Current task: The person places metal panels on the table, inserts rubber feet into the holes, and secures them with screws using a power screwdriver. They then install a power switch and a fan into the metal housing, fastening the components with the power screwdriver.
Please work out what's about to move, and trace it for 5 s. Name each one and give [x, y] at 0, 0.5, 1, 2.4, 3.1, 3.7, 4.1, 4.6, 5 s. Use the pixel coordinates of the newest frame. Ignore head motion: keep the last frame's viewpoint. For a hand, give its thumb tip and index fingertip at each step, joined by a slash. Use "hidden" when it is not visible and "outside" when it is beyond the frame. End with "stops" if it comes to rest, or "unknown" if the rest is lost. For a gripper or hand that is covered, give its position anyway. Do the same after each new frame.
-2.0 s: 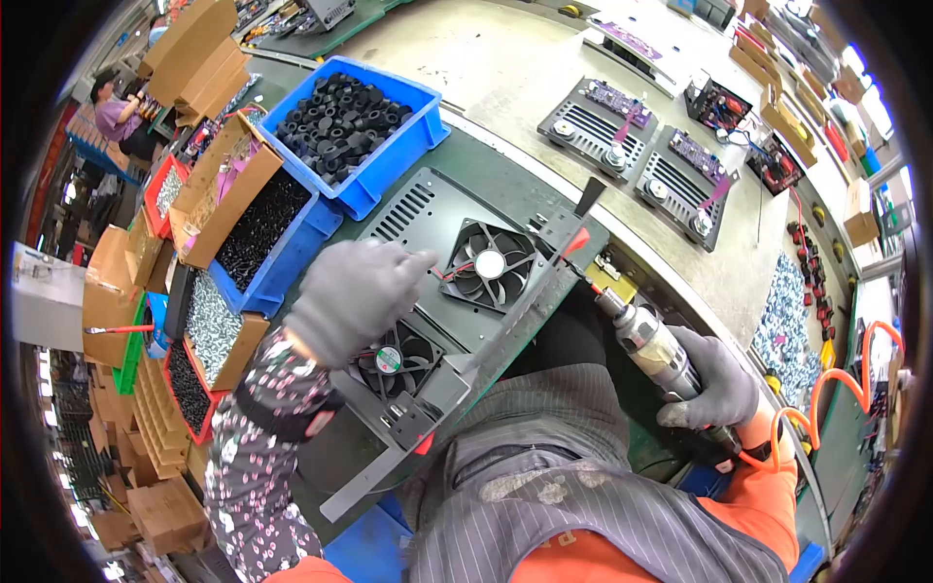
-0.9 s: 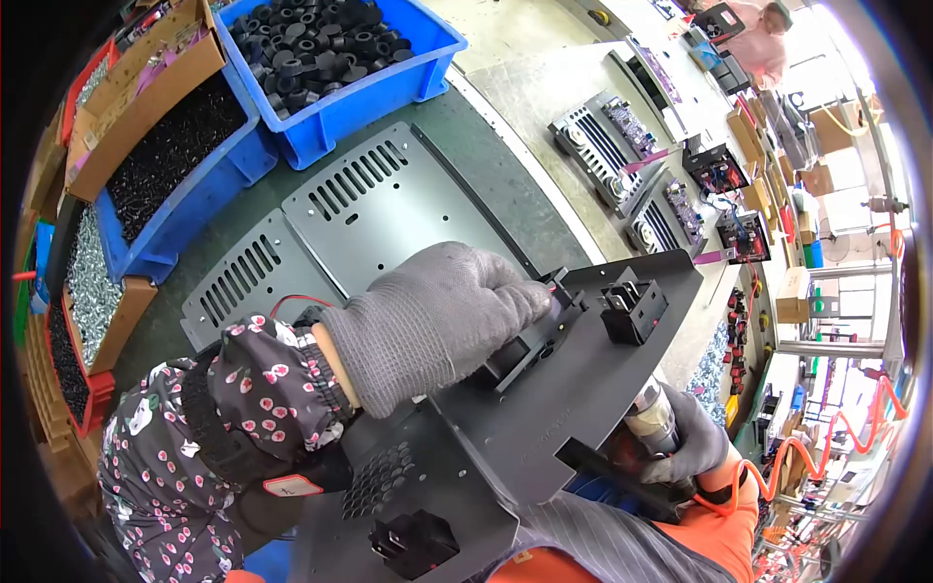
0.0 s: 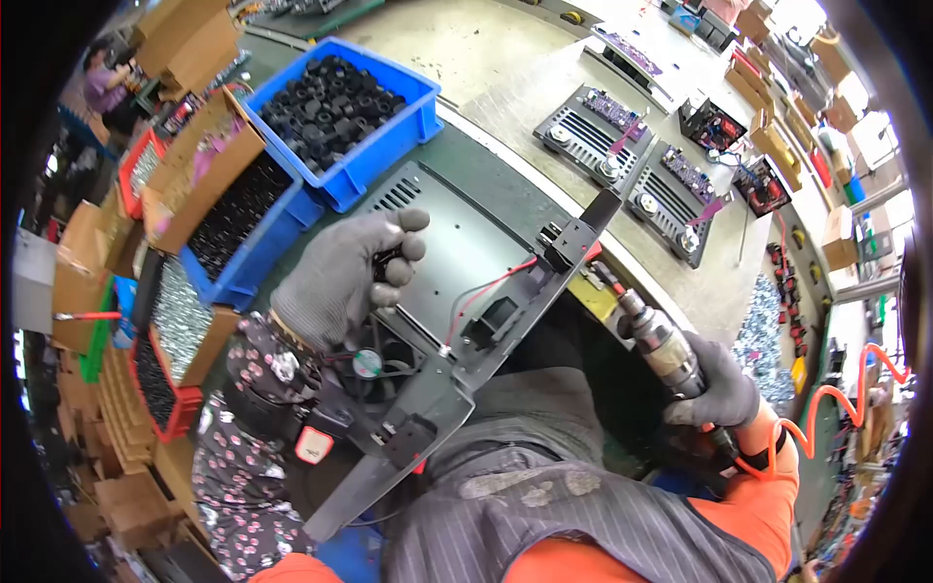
power screwdriver: [668, 354] [595, 438] [527, 474] [591, 433] [615, 445] [576, 451] [562, 456] [565, 465] [595, 435]
gray metal housing panel with red switch: [481, 277] [481, 277] [481, 277] [485, 273] [467, 260] stops
left hand: [402, 228]/[426, 229] [336, 221]/[395, 233] [269, 299]/[367, 323] [494, 372]/[461, 342] [381, 257]/[403, 255] [393, 278]/[428, 251] [364, 322]/[401, 287] [387, 305]/[423, 309] [219, 309]/[235, 313]
right hand: [669, 422]/[659, 347] [609, 530]/[576, 424] [547, 562]/[510, 459] [609, 485]/[585, 428] [627, 504]/[603, 441] [596, 531]/[560, 441] [580, 542]/[548, 446] [589, 541]/[547, 459] [625, 532]/[571, 425]

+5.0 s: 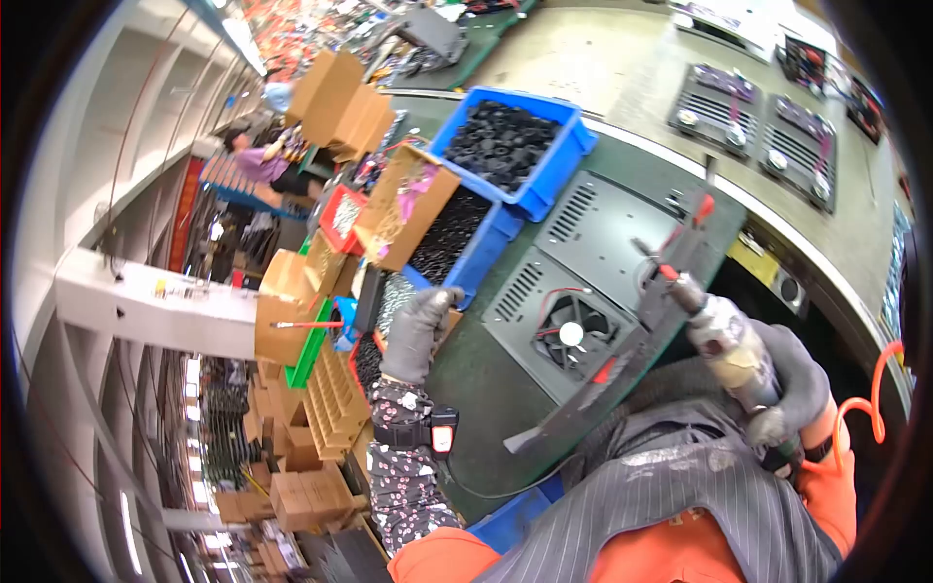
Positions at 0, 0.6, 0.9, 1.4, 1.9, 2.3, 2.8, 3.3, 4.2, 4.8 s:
power screwdriver: [732, 354] [755, 306] [757, 316] [682, 378] [711, 403] [725, 407] [784, 383] [742, 379] [785, 355] [706, 353]
gray metal housing panel with red switch: [634, 245] [634, 245] [634, 245] [634, 245] [634, 245] [634, 245] [634, 245] [652, 245] [678, 239] [678, 239]
left hand: [448, 294]/[461, 299] [325, 260]/[329, 263] [333, 259]/[340, 259] [439, 267]/[455, 253] [548, 290]/[572, 289] [596, 297]/[611, 298] [664, 287]/[621, 248] [664, 290]/[642, 290] [557, 224]/[580, 224] [537, 227]/[571, 221]
right hand: [754, 449]/[718, 354] [768, 395]/[752, 303] [761, 403]/[759, 311] [700, 481]/[677, 383] [723, 482]/[693, 393] [735, 481]/[707, 395] [783, 454]/[770, 373] [746, 420]/[734, 377] [784, 416]/[769, 353] [718, 438]/[693, 346]

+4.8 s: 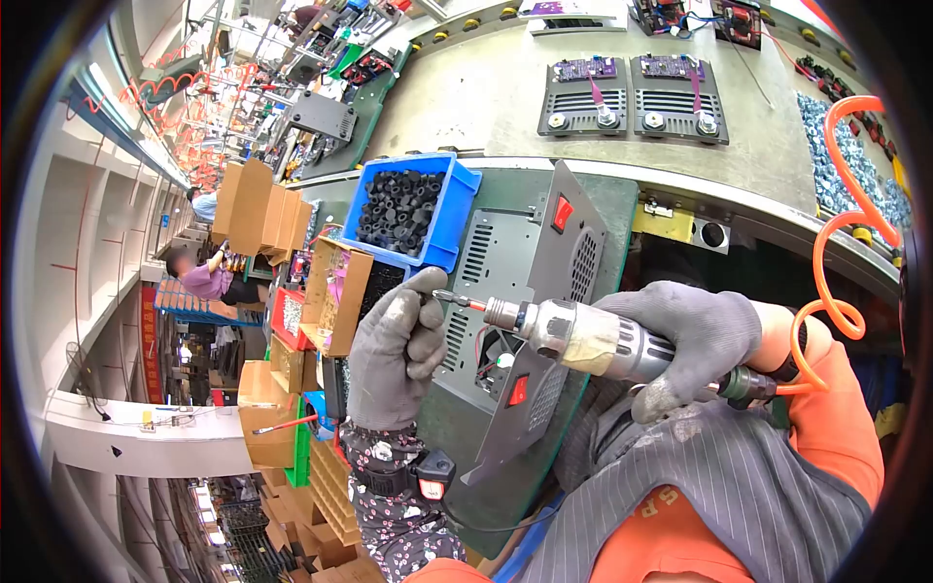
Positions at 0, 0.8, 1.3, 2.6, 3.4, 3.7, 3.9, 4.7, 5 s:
power screwdriver: [601, 343] [706, 284] [700, 280] [700, 348] [688, 411] [694, 410] [688, 407] [656, 359] [662, 357]
gray metal housing panel with red switch: [542, 245] [542, 245] [562, 250] [538, 256] stops
left hand: [401, 293]/[437, 275] [507, 273]/[487, 268] [559, 282]/[542, 282] [593, 381]/[613, 365] [577, 382]/[601, 372] [588, 379]/[606, 373] [592, 391]/[612, 382] [517, 414]/[510, 406] [466, 368]/[474, 347]
right hand: [642, 416]/[590, 340] [734, 356]/[683, 284] [717, 316]/[696, 280] [715, 394]/[691, 349] [706, 460]/[682, 418] [711, 460]/[685, 415] [706, 456]/[680, 411] [680, 413]/[647, 356] [681, 413]/[652, 355]

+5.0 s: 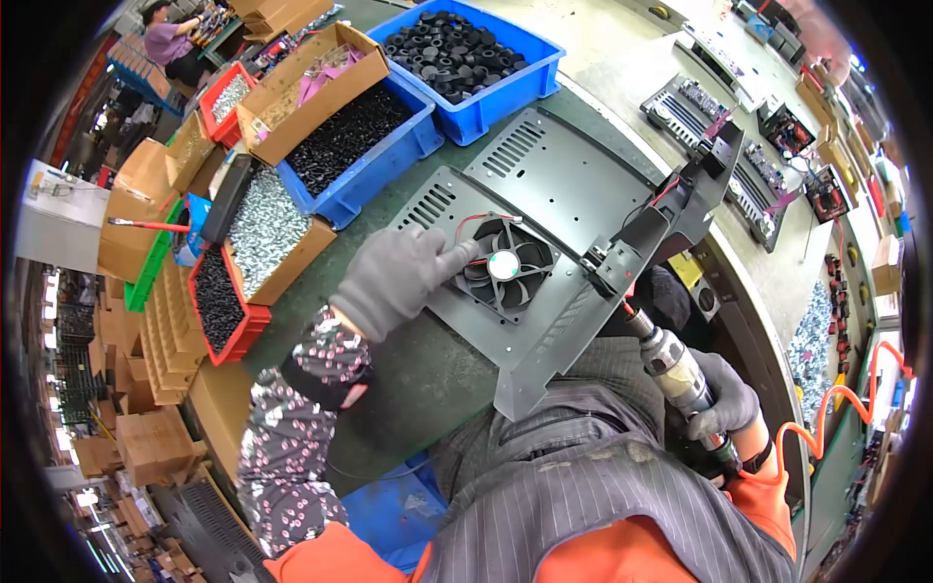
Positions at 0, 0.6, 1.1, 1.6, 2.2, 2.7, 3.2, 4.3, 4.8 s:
power screwdriver: [681, 379] [700, 383] [711, 389] [698, 368] [619, 439] [561, 448] [569, 460] [611, 431] [619, 429]
black cooling fan: [503, 265] [534, 323] [538, 309] [531, 314] [540, 344] [540, 344] [540, 344] hidden hidden
gray metal housing panel with red switch: [510, 291] [510, 291] [510, 291] [528, 307] [511, 288] [511, 288] [511, 288] [510, 274] [509, 270]
left hand: [434, 263]/[460, 243] [537, 312]/[528, 310] [554, 279]/[543, 297] [556, 275]/[549, 289] [428, 343]/[445, 326] [417, 377]/[448, 377] [446, 398]/[451, 372] [521, 349]/[495, 311] [508, 356]/[491, 327]
right hand: [693, 443]/[653, 369] [698, 440]/[676, 381] [705, 446]/[681, 366] [695, 433]/[683, 361] [639, 497]/[613, 437] [580, 499]/[548, 443] [598, 510]/[561, 453] [622, 488]/[603, 430] [628, 490]/[610, 446]

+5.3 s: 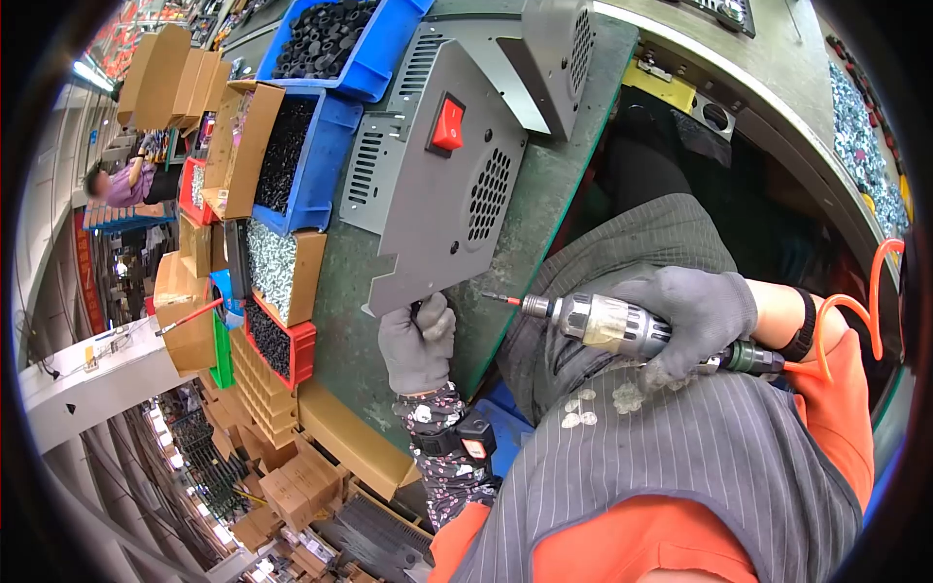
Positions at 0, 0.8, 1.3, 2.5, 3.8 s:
power screwdriver: [620, 326] [613, 336] [637, 302] [616, 281] [614, 332]
left hand: [412, 292]/[415, 281] [444, 297]/[482, 286] [493, 302]/[500, 315] [416, 272]/[423, 261] [465, 292]/[501, 285]
right hand: [653, 382]/[607, 325] [647, 400]/[605, 340] [665, 358]/[636, 307] [634, 336]/[613, 283] [641, 387]/[598, 327]

